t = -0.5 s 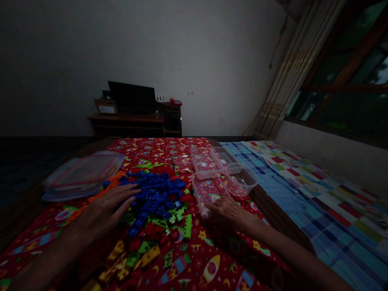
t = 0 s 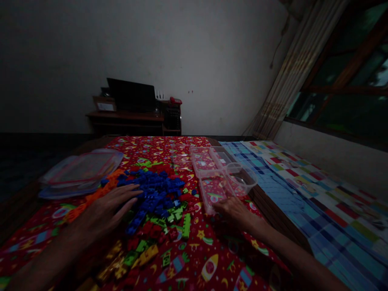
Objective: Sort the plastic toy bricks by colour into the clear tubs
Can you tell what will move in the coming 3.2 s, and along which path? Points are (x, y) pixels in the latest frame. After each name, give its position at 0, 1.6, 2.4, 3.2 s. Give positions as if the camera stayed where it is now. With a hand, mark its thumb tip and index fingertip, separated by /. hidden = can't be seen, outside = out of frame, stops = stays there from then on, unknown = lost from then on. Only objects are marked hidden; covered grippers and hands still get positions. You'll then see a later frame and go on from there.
pile of colourful toy bricks: (144, 212) (139, 221) (139, 225) (135, 224)
left hand: (136, 201)/(143, 194) (135, 206)/(127, 185) outside/(104, 234) (133, 210)/(122, 175)
right hand: (222, 211)/(218, 213) (145, 186)/(153, 184) (182, 246)/(171, 201) (146, 193)/(141, 177)

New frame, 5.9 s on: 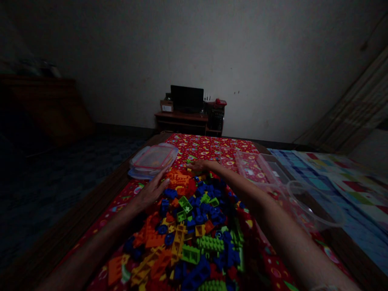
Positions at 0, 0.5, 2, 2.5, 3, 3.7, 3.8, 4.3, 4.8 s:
pile of colourful toy bricks: (185, 229) (186, 236) (189, 236) (188, 240) (187, 236) (193, 227) (192, 229) (190, 216) (193, 214)
left hand: (171, 178)/(170, 167) (171, 212)/(174, 194) (187, 209)/(181, 181) (185, 172)/(189, 174) unknown

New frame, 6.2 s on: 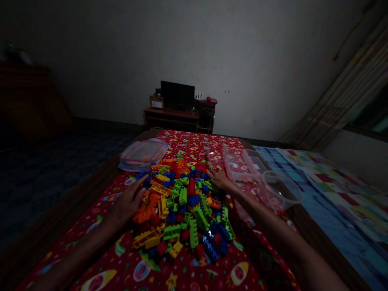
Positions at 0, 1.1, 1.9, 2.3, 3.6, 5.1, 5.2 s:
pile of colourful toy bricks: (181, 207) (175, 204) (176, 210) (168, 210) (169, 206) stops
left hand: (144, 188)/(148, 178) (216, 236)/(216, 231) (178, 197)/(182, 189) (144, 257)/(154, 223) (174, 203)/(179, 202) (133, 190)/(133, 182) (134, 191)/(133, 182)
right hand: (207, 173)/(208, 176) (205, 179)/(207, 189) (204, 183)/(201, 179) (219, 249)/(203, 215) (188, 163)/(189, 166) (195, 232)/(188, 215) (195, 232)/(187, 215)

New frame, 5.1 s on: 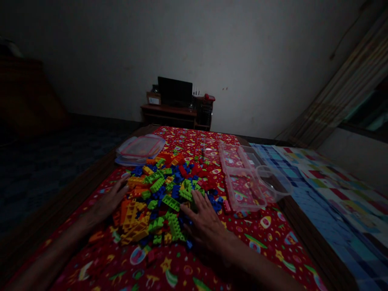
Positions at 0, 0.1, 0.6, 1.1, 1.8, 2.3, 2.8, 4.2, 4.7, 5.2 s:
pile of colourful toy bricks: (164, 198) (165, 198) (166, 198) (171, 198) (176, 198) (177, 196) (180, 195) (186, 196) (182, 198) (186, 198)
left hand: (129, 183)/(129, 176) (130, 183)/(129, 176) (126, 180)/(128, 171) (161, 172)/(161, 168) (141, 193)/(145, 171) (156, 224)/(149, 196) (199, 187)/(195, 164) (170, 165)/(175, 160) (141, 172)/(142, 169) (170, 158)/(178, 158)
right hand: (189, 221)/(182, 206) (189, 222)/(182, 206) (185, 229)/(176, 206) (184, 221)/(177, 202) (201, 204)/(192, 195) (197, 210)/(187, 198) (203, 202)/(193, 189) (161, 148)/(164, 148) (180, 153)/(172, 153) (195, 165)/(190, 166)

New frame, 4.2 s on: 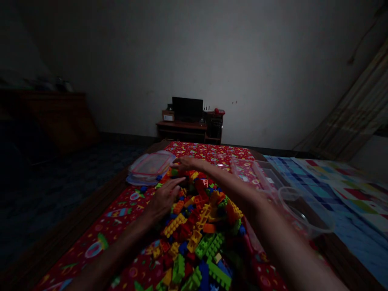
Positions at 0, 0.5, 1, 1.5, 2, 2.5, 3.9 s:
pile of colourful toy bricks: (196, 225) (192, 226) (196, 228) (191, 230) stops
left hand: (179, 186)/(185, 179) (150, 191)/(152, 187) (180, 178)/(188, 176) (165, 184)/(173, 184) (169, 192)/(174, 186) (156, 188)/(165, 180) (154, 182)/(160, 182)
right hand: (171, 166)/(174, 166) (190, 173)/(182, 173) (206, 186)/(201, 186) (180, 179)/(182, 179) (209, 171)/(205, 173) (223, 202)/(219, 194) (234, 198)/(227, 190)

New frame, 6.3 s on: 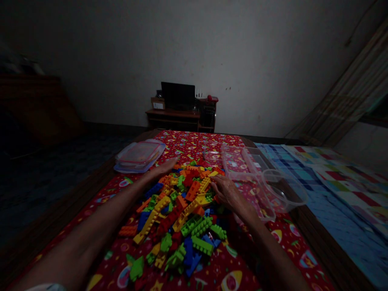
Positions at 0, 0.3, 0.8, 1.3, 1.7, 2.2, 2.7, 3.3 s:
small yellow toy brick: hidden hidden hidden hidden hidden (214, 177) (233, 167) (235, 163)
right hand: (211, 183)/(208, 183) (212, 183)/(208, 183) (198, 197)/(195, 180) (195, 203)/(188, 192) (212, 181)/(205, 178) (214, 180)/(212, 167) (238, 164)/(234, 167) (229, 175)/(224, 170)

